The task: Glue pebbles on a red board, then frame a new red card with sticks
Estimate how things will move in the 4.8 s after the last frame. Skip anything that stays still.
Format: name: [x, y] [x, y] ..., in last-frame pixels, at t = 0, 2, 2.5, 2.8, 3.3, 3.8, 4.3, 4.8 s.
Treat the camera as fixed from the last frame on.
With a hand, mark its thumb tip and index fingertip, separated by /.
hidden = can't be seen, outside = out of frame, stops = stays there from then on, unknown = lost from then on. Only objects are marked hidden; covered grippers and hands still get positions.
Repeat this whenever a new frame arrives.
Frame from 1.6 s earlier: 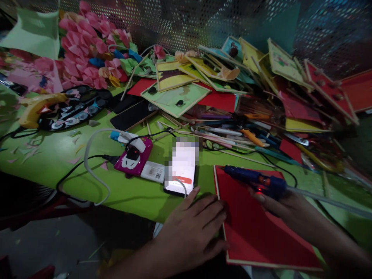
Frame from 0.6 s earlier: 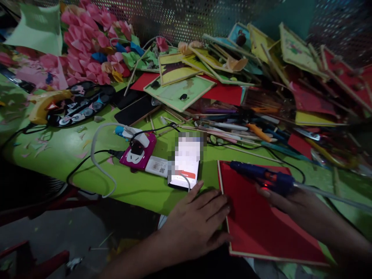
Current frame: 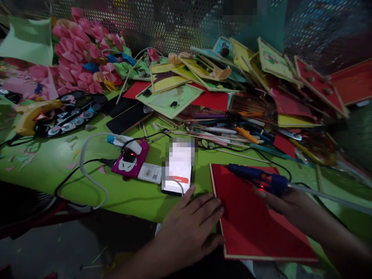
blue hot glue gun: [263, 180] hidden hidden [274, 182] [279, 181] [277, 182] [289, 185] [287, 183]
left hand: [225, 238]/[225, 210] [226, 234]/[226, 209] [226, 233]/[226, 209] [225, 231]/[227, 208] [226, 233]/[225, 209] [225, 230]/[226, 209] [224, 230]/[225, 210] [222, 228]/[225, 210]

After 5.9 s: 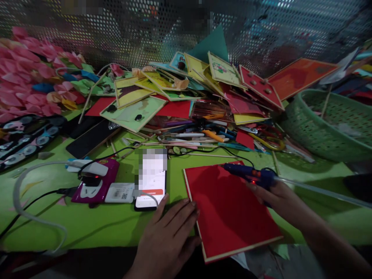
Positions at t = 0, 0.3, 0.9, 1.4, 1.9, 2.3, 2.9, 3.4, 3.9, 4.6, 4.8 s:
blue hot glue gun: [254, 175] [255, 176] [255, 176] [251, 176] [254, 176] [260, 176] [262, 175] [260, 175] [260, 175] [255, 175] [258, 175]
left hand: [200, 231]/[201, 213] [199, 231]/[200, 213] [198, 231]/[201, 213] [198, 230]/[201, 213] [197, 230]/[200, 214] [199, 230]/[201, 214] [198, 229]/[201, 214] [195, 225]/[202, 215] [192, 223]/[198, 216] stops
right hand: [246, 185]/[258, 199] [248, 186]/[259, 199] [247, 186]/[250, 195] [244, 185]/[254, 198] [245, 187]/[256, 198] [250, 185]/[266, 201] stops

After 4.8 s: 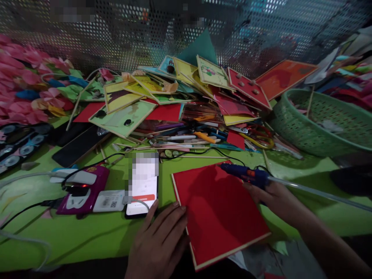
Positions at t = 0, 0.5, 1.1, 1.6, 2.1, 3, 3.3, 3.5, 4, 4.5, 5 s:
blue hot glue gun: [249, 175] [249, 175] [252, 174] [256, 173] [256, 173] [259, 172] [263, 172] [262, 171] [264, 172] [262, 171] [258, 172]
right hand: [241, 184]/[257, 198] [243, 183]/[256, 197] [245, 183]/[259, 198] [247, 181]/[262, 198] [247, 180]/[262, 198] [250, 179]/[264, 197] [253, 178]/[266, 196] [251, 178]/[265, 196] [256, 179]/[261, 192] [252, 178]/[262, 194] [250, 180]/[261, 197]

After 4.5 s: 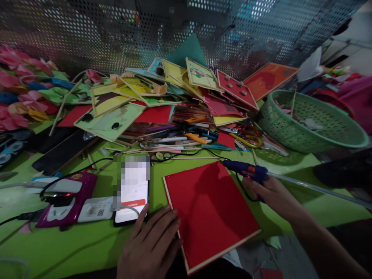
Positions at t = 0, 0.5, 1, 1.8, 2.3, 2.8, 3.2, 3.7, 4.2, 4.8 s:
blue hot glue gun: [250, 170] [246, 172] [253, 171] [248, 172] [286, 167] [291, 168] [289, 171] stops
red card with stick edging: [207, 213] [207, 213] [207, 213] [207, 213] [207, 212] [209, 218] [213, 219] [216, 220] [216, 222] [216, 219]
thin wooden stick: [195, 158] [195, 158] [195, 158] [195, 158] [195, 158] [195, 158] [195, 158] [188, 158] [190, 165] [194, 174]
left hand: [175, 232]/[182, 222] [176, 232]/[182, 222] [176, 232]/[183, 222] [176, 232]/[183, 222] [176, 232]/[181, 222] [173, 233]/[181, 223] [185, 231]/[189, 212] [189, 225]/[185, 202] [188, 222]/[183, 198] [188, 217]/[182, 195]
right hand: [241, 178]/[252, 192] [240, 180]/[252, 195] [243, 178]/[255, 192] [239, 180]/[251, 195] [277, 169]/[265, 180] [294, 164]/[294, 181] [262, 165]/[256, 163] [206, 157]/[207, 160] unknown

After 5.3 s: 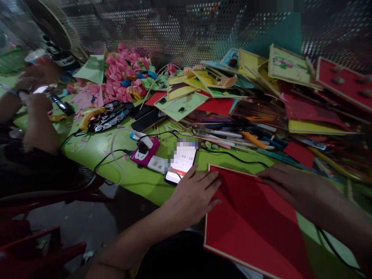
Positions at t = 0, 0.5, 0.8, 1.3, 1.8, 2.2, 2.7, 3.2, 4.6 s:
red card with stick edging: [253, 220] [253, 221] [253, 220] [252, 219] [252, 219] [252, 219] [253, 219] [252, 219] [251, 208]
thin wooden stick: [238, 172] [239, 171] [238, 170] [237, 169] [246, 170] [248, 171] [249, 171] [247, 170] [257, 177]
left hand: [222, 201]/[222, 181] [224, 198]/[223, 172] [223, 195]/[223, 169] [221, 192]/[223, 168] [220, 189]/[223, 168] [219, 189]/[222, 167] [218, 188]/[223, 166] [219, 188]/[223, 167] [237, 194]/[227, 167]
right hand: [267, 181]/[258, 178] [269, 178]/[256, 177] [266, 176]/[257, 178] [266, 175]/[257, 176] [302, 186]/[302, 186] [310, 185]/[302, 180] [301, 192]/[284, 183] [298, 192]/[280, 181] [277, 193]/[276, 179]

